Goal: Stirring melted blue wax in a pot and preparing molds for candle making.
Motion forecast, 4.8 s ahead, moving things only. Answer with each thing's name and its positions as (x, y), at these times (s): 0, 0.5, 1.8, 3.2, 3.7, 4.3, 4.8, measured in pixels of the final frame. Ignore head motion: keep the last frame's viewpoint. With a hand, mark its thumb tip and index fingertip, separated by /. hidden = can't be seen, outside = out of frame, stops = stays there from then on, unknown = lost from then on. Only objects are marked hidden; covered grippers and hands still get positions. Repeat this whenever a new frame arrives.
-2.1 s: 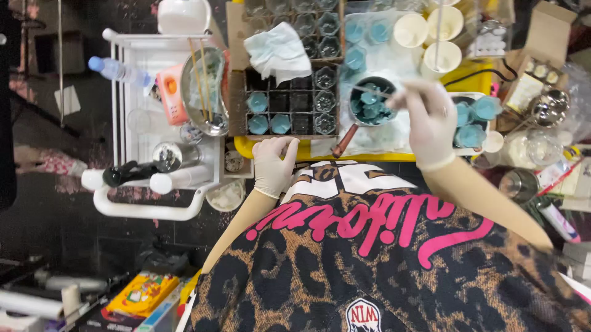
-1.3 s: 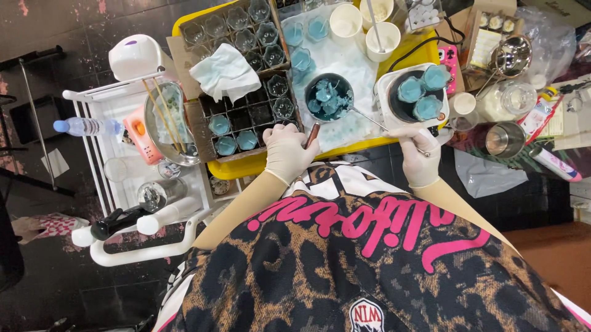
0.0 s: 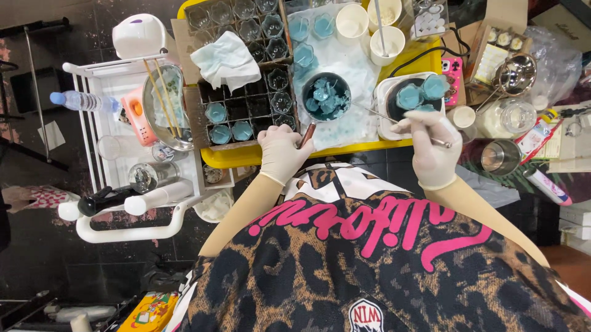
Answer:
thin metal stirring rod: (397, 123) (383, 57) (377, 64) (325, 89) (328, 89) (324, 90) (316, 94)
crumpled white tissue: (225, 61) (225, 61) (225, 61) (241, 59) (212, 67) stops
left hand: (313, 144)/(302, 148) (316, 143)/(307, 146) (311, 144)/(304, 146) (269, 105)/(265, 86) (274, 135)/(269, 116) stops
right hand: (414, 120)/(405, 120) (390, 33)/(394, 27) (391, 46)/(388, 39) (310, 90)/(305, 87) (317, 87)/(312, 85) (313, 86)/(308, 85) (306, 91)/(301, 89)

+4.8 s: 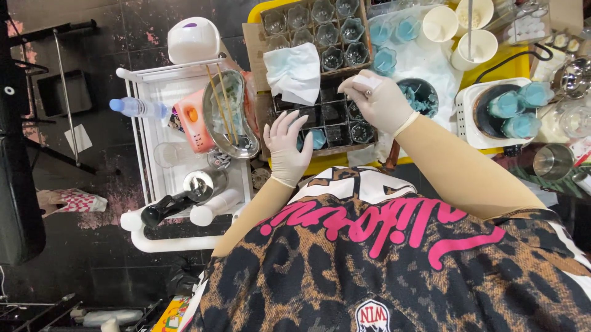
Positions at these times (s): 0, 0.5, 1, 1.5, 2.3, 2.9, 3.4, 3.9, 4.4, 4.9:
thin metal stirring rod: (358, 94) (362, 93) (361, 93) (359, 85) (387, 71) (453, 84) (443, 72) (455, 70) (469, 66) (449, 71)
left hand: (311, 136)/(305, 118) (311, 136)/(306, 118) (311, 136)/(306, 118) (311, 135)/(306, 118) (308, 133)/(301, 115) (362, 139)/(347, 142) (362, 144)/(350, 145) (362, 145)/(351, 144) (360, 144)/(348, 146) (359, 146)/(346, 148)
right hand: (348, 91)/(342, 89) (349, 92)/(343, 91) (347, 90)/(343, 88) (347, 82)/(342, 82) (415, 47)/(405, 48) (476, 71)/(481, 63) (457, 60)/(460, 56) (468, 59)/(478, 56) (494, 47)/(497, 48) (465, 48)/(471, 47)

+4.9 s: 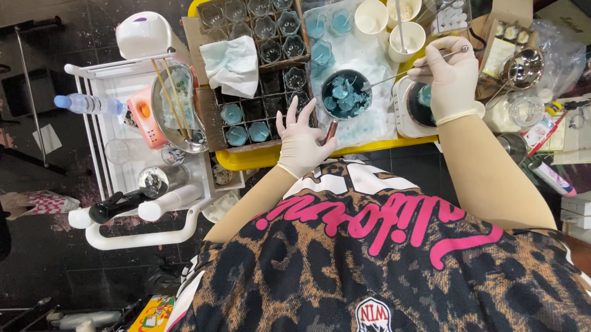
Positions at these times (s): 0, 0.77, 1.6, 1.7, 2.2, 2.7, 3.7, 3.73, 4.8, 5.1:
thin metal stirring rod: (417, 68) (413, 55) (303, 86) (303, 87) (305, 83) (305, 87) (308, 63) (308, 63) (293, 62) (300, 58)
left hand: (334, 143)/(322, 145) (326, 138)/(311, 147) (303, 150)/(294, 159) (303, 150)/(294, 159) (302, 149)/(294, 158) (302, 150)/(295, 156) stops
right hand: (431, 46)/(436, 46) (437, 36)/(437, 38) (288, 86)/(280, 85) (290, 89)/(281, 87) (291, 86)/(283, 86) (293, 93)/(285, 93) (299, 72)/(299, 69) (298, 72)/(298, 69) (287, 75)/(284, 70) (291, 68)/(285, 68)

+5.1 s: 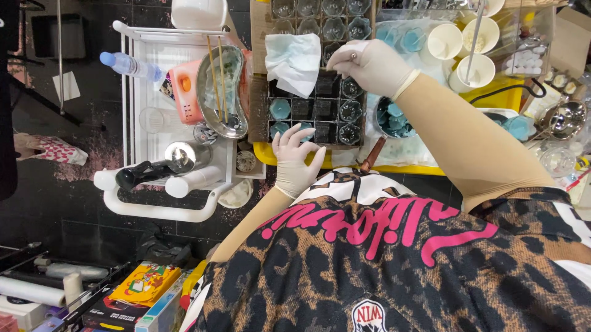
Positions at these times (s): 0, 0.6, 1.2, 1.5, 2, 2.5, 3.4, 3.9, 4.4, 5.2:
thin metal stirring rod: (347, 61) (351, 63) (462, 122) (429, 138) (429, 111) (440, 92) (458, 86) (450, 89) (440, 75) (442, 76)
left hand: (324, 152)/(318, 153) (323, 152)/(318, 153) (351, 149)/(340, 145) (358, 139)/(344, 136) (395, 122)/(400, 114) (392, 107)/(389, 106) (378, 110)/(379, 104) (365, 109)/(365, 61) (359, 116)/(355, 56) (352, 116)/(369, 91)
right hand: (337, 69)/(330, 68) (338, 69)/(331, 70) (486, 117)/(475, 108) (446, 142)/(435, 129) (433, 104)/(424, 99) (448, 75)/(438, 81) (478, 69)/(464, 76) (470, 75)/(456, 82) (449, 62)/(440, 69) (457, 60)/(448, 67)

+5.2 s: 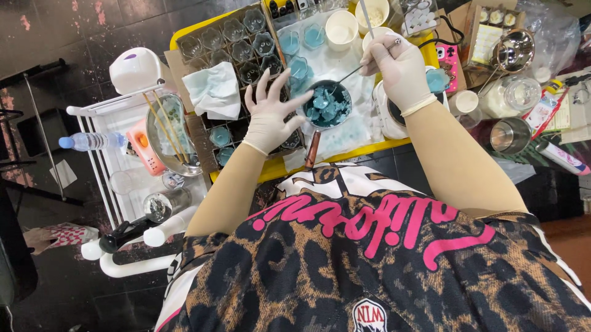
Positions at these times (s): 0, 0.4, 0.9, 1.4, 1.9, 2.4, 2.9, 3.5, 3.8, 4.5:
thin metal stirring rod: (367, 63) (367, 65) (367, 64) (375, 66) (390, 94) (477, 134) (508, 97) (516, 96) (505, 99) (497, 99)
faceted glass with blue wax: (406, 94) (406, 94) (406, 94) (406, 94) (406, 94) (406, 94) (406, 94) (411, 99) (411, 103) (402, 117)
left hand: (304, 124)/(310, 97) (300, 136)/(309, 112) (294, 137)/(304, 115) (241, 105)/(298, 111) (245, 104)/(273, 113) (333, 141)/(337, 123) (395, 124)/(397, 84) (396, 119)/(405, 89) (395, 123)/(404, 93) (397, 137)/(389, 107)
right hand: (374, 45)/(369, 54) (376, 44)/(371, 55) (376, 43)/(370, 54) (391, 47)/(382, 53) (430, 89)/(405, 97) (535, 145)/(509, 142) (549, 90)/(524, 87) (555, 85)/(524, 86) (548, 89)/(517, 89) (527, 98)/(539, 88)

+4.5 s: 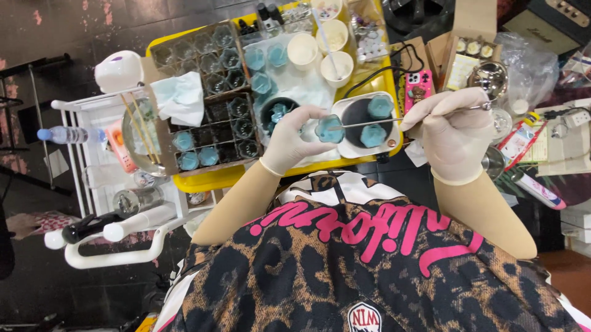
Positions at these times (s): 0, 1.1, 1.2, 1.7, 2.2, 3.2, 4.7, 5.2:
thin metal stirring rod: (406, 118) (318, 129) (316, 131) (313, 136) (318, 131) (301, 156) (319, 151) (324, 120)
faceted glass with blue wax: (330, 129) (296, 145) (295, 145) (293, 144) (293, 145) (297, 138) (292, 131) (292, 120)
left hand: (332, 148)/(327, 119) (301, 163)/(292, 134) (301, 163)/(291, 135) (297, 161)/(288, 133) (298, 161)/(290, 137) (301, 152)/(291, 126) (299, 145)/(284, 121) (295, 136)/(285, 114)
right hand: (427, 119)/(440, 112) (325, 128)/(333, 132) (323, 131)/(331, 133) (320, 139)/(328, 141) (332, 127)/(342, 133) (317, 165)/(299, 172) (332, 162)/(323, 164) (320, 124)/(319, 123)

